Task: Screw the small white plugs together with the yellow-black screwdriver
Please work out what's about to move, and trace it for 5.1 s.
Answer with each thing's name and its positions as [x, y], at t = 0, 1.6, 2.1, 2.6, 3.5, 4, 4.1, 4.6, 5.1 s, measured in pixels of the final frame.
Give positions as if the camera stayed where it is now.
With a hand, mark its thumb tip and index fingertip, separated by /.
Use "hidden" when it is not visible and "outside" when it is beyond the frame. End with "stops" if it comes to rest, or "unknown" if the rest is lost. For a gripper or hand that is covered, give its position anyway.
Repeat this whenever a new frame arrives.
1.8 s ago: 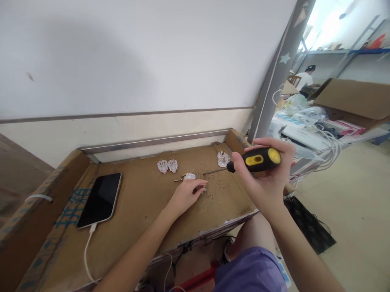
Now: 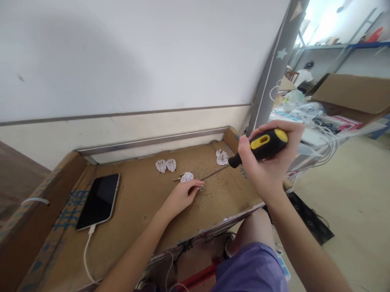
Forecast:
yellow-black screwdriver: [245, 155] [240, 156] [255, 172] [250, 170] [253, 173] [247, 175] stops
right hand: [240, 143]/[263, 132] [239, 143]/[260, 132] [252, 148]/[282, 150] [248, 147]/[274, 146] [251, 147]/[271, 150] [244, 153]/[262, 152] [244, 153]/[261, 152] [244, 152]/[259, 154] [244, 153]/[258, 152]

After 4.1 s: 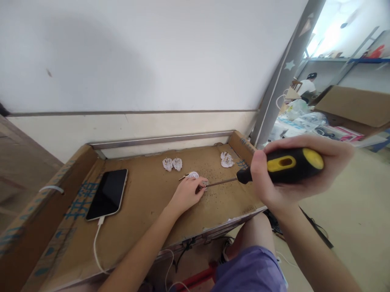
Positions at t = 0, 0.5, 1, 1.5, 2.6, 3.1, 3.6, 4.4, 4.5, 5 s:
yellow-black screwdriver: [261, 172] [261, 172] [261, 173] [262, 172] [263, 175] [265, 176] [253, 164] [235, 147] [231, 147] [227, 147]
right hand: [258, 153]/[276, 151] [258, 151]/[274, 152] [258, 152]/[273, 151] [259, 150]/[271, 154] [257, 153]/[275, 161] [253, 162]/[269, 158] unknown

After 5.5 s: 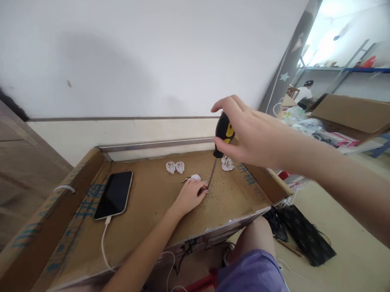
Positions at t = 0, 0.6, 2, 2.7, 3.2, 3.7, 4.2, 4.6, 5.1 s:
yellow-black screwdriver: [219, 148] [232, 152] [234, 145] [232, 151] [262, 167] [241, 195] [230, 186] stops
clear plastic plug cover: [205, 187] [205, 187] [205, 187] [204, 187] [205, 187] [196, 180] [196, 170] stops
left hand: [205, 191]/[207, 191] [205, 191]/[208, 191] [210, 192]/[205, 191] [209, 193]/[205, 191] [209, 193]/[205, 191] [200, 184]/[199, 185] [197, 174]/[197, 174] [194, 178]/[196, 180] [190, 175]/[194, 171]
right hand: [215, 137]/[216, 120] [230, 142]/[226, 129] [230, 117]/[238, 124] [222, 128]/[236, 133] [270, 156]/[280, 151] [247, 208]/[252, 209] [201, 168]/[199, 164] [197, 170]/[195, 168] [200, 168]/[198, 165]

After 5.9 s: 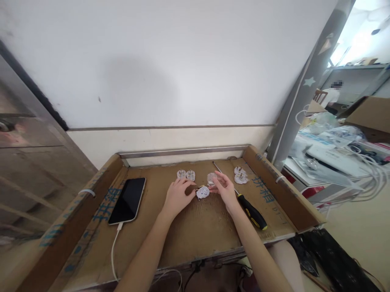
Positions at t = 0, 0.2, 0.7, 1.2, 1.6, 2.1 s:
clear plastic plug cover: [211, 178] [210, 179] [203, 184] stops
brass plug pin: [196, 187] [196, 188] [195, 180] [199, 182] hidden hidden
left hand: [193, 189]/[195, 187] [195, 190]/[196, 188] [194, 182]/[197, 178] [197, 184]/[199, 182] [198, 185]/[201, 184] [197, 186]/[200, 179]
right hand: [214, 176]/[212, 173] [212, 178]/[211, 173] [206, 183]/[204, 179] [204, 184]/[202, 180] stops

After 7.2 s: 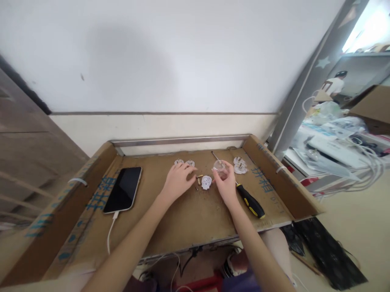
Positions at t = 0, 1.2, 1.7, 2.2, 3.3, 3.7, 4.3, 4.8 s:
clear plastic plug cover: [219, 167] [208, 171] [206, 172] [207, 175] [205, 172] [210, 171] [206, 172] [204, 174]
brass plug pin: [198, 182] hidden hidden hidden hidden [197, 183] [200, 173] [201, 175]
left hand: [195, 177]/[198, 173] [199, 175]/[200, 174] [198, 175]/[199, 175] [198, 176]/[200, 176] [198, 178]/[204, 171] [198, 184]/[197, 184] [197, 176]/[199, 174] [199, 177]/[202, 176]
right hand: [215, 168]/[217, 162] [206, 174]/[208, 167] [204, 176]/[206, 167] [203, 176]/[204, 169] [209, 171]/[204, 168] [212, 170]/[210, 166] [205, 175]/[205, 167] [204, 177]/[203, 169]

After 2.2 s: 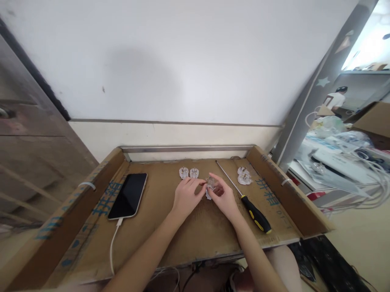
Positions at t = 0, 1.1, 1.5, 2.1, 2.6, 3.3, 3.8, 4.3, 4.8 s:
clear plastic plug cover: [211, 183] [210, 180] [214, 179] [211, 180] [209, 182] [209, 180] [212, 183] [223, 176] [219, 178]
brass plug pin: hidden hidden [202, 191] [206, 181] [206, 183] hidden hidden hidden hidden
left hand: [204, 184]/[205, 184] [203, 186]/[209, 179] [202, 192]/[201, 192] [203, 184]/[205, 182] [205, 185]/[208, 184] [204, 183]/[205, 175] [207, 185]/[209, 177] [208, 196]/[213, 192] [209, 195]/[208, 183]
right hand: [208, 184]/[209, 177] [214, 179]/[209, 176] [217, 178]/[214, 174] [210, 184]/[209, 175] [209, 185]/[207, 177] [208, 188]/[207, 173] [216, 180]/[208, 179] [226, 175]/[219, 173] [222, 176]/[216, 176]

